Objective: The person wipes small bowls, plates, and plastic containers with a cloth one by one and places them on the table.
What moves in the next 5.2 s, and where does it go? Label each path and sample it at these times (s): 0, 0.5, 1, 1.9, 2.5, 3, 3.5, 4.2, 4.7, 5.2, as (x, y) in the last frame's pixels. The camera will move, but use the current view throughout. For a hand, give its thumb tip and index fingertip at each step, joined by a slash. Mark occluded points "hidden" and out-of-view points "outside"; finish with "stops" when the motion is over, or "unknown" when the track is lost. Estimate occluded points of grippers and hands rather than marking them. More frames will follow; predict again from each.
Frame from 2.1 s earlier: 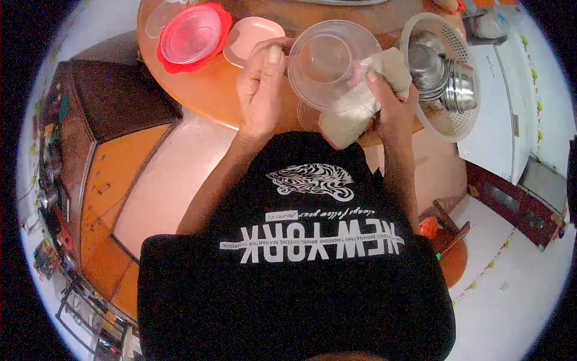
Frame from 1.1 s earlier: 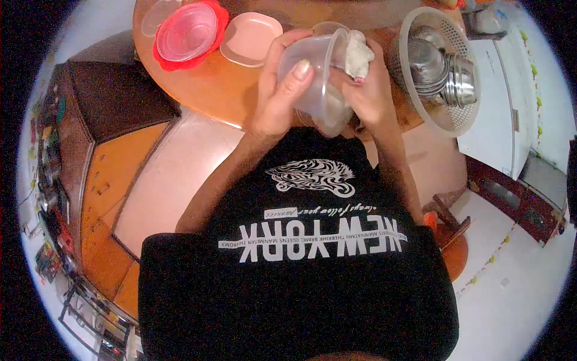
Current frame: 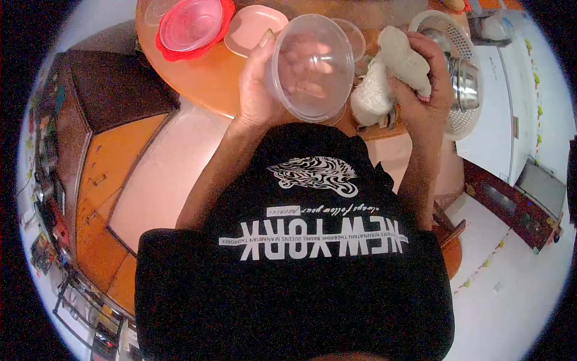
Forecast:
clear plastic bowl: (311, 69) (313, 78) (311, 83) (308, 72) (320, 74) (310, 63) (324, 60) (334, 97) (349, 78) (311, 77)
beige cloth with pink trim: (388, 75) (327, 91) (320, 101) (353, 98) (344, 98) (380, 108) (426, 84) (340, 43) (373, 64) (387, 85)
left hand: (257, 34)/(312, 35) (281, 36)/(320, 43) (302, 49)/(317, 56) (311, 64)/(308, 26) (307, 57)/(316, 28) (270, 27)/(316, 25) (270, 30)/(327, 42) (302, 53)/(345, 73) (301, 58)/(316, 61) (284, 66)/(286, 53)
right hand: (390, 71)/(404, 38) (337, 91)/(316, 65) (332, 117)/(318, 97) (374, 72)/(347, 46) (326, 79)/(313, 53) (401, 88)/(384, 55) (457, 67)/(446, 52) (333, 57)/(351, 16) (360, 50)/(370, 40) (389, 61)/(392, 52)

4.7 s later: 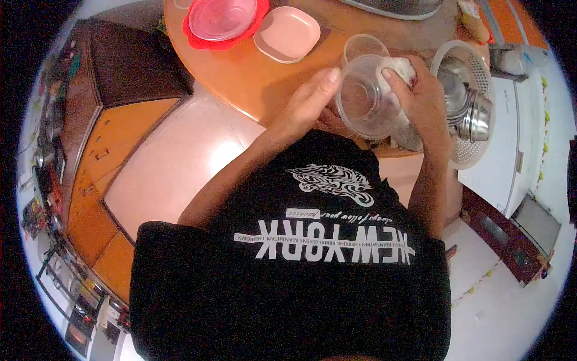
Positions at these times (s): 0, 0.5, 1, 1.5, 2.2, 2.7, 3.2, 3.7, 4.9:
clear plastic bowl: (371, 97) (335, 90) (215, 10) (228, 14) stops
deep translucent plastic container: (365, 54) (365, 54) (365, 54) (365, 54) (371, 60) (406, 66) (438, 84) (420, 102) (410, 122)
beige cloth with pink trim: (398, 88) (409, 111) (437, 131) (434, 130) (436, 128) (440, 130) (438, 131) (456, 128) (402, 122)
left hand: (333, 72)/(344, 76) (313, 77)/(315, 63) (187, 20)/(185, 12) (197, 18)/(190, 19) (353, 61)/(342, 63) (379, 63)/(377, 63) (405, 76)/(406, 72) (396, 92)/(390, 90) (397, 84)/(399, 92)
right hand: (388, 72)/(399, 64) (415, 89)/(418, 80) (458, 118)/(458, 114) (458, 120)/(457, 116) (456, 118)/(454, 115) (460, 119)/(457, 115) (458, 118)/(454, 113) (471, 125)/(475, 112) (400, 128)/(404, 106)

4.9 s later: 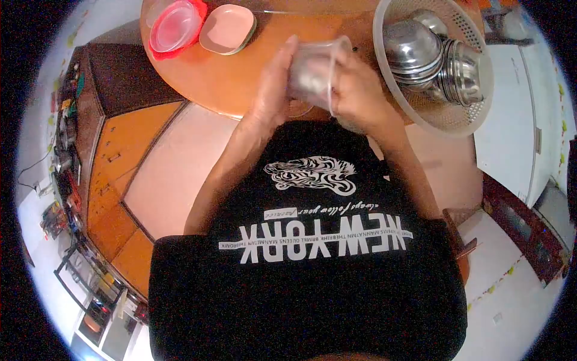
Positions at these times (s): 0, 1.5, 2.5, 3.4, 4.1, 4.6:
deep translucent plastic container: (318, 74) (328, 80) (279, 68) (298, 103) (275, 69) (171, 47)
beige cloth with pink trim: (318, 79) (315, 104) (425, 97) (324, 87) (397, 80) (420, 94)
left hand: (287, 38)/(312, 48) (311, 35)/(318, 38) (224, 41)/(274, 32) (278, 63)/(295, 54) (213, 49)/(256, 41) (147, 57)/(163, 40)
right hand: (320, 86)/(312, 60) (297, 88)/(296, 64) (442, 69)/(420, 47) (316, 84)/(306, 57) (412, 62)/(414, 51) (435, 77)/(438, 72)

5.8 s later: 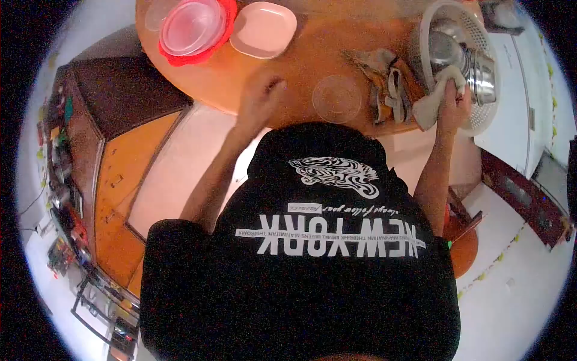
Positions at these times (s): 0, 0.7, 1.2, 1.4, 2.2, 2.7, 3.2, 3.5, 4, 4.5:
beige cloth with pink trim: (437, 97) (435, 98) (434, 102) (434, 97) (444, 104) (449, 110) (447, 114) (446, 108) stops
clear round plastic lid: (337, 98) (337, 98) (337, 98) (337, 98) (337, 98) (337, 98) (337, 98) (337, 98) (319, 93) (302, 97)
left hand: (282, 83)/(280, 79) (342, 94)/(331, 76) (336, 100)/(347, 79) (315, 97)/(327, 76) (310, 91)/(312, 64) (308, 91)/(307, 62) (311, 93)/(309, 66) (311, 86)/(306, 62) (310, 93)/(313, 71) (293, 96)/(292, 71)
right hand: (452, 81)/(453, 79) (447, 84)/(451, 82) (451, 79)/(452, 73) (446, 81)/(458, 76) (457, 84)/(459, 78) (462, 91)/(464, 85) (460, 89)/(459, 86) (457, 85)/(457, 83) stops

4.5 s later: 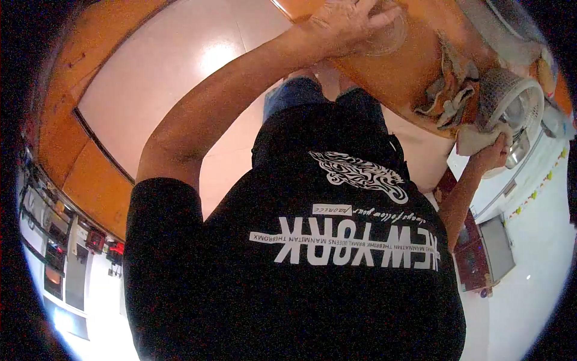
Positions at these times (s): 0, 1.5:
clear round plastic lid: (380, 31) (354, 23)
left hand: (371, 22)/(394, 0) outside

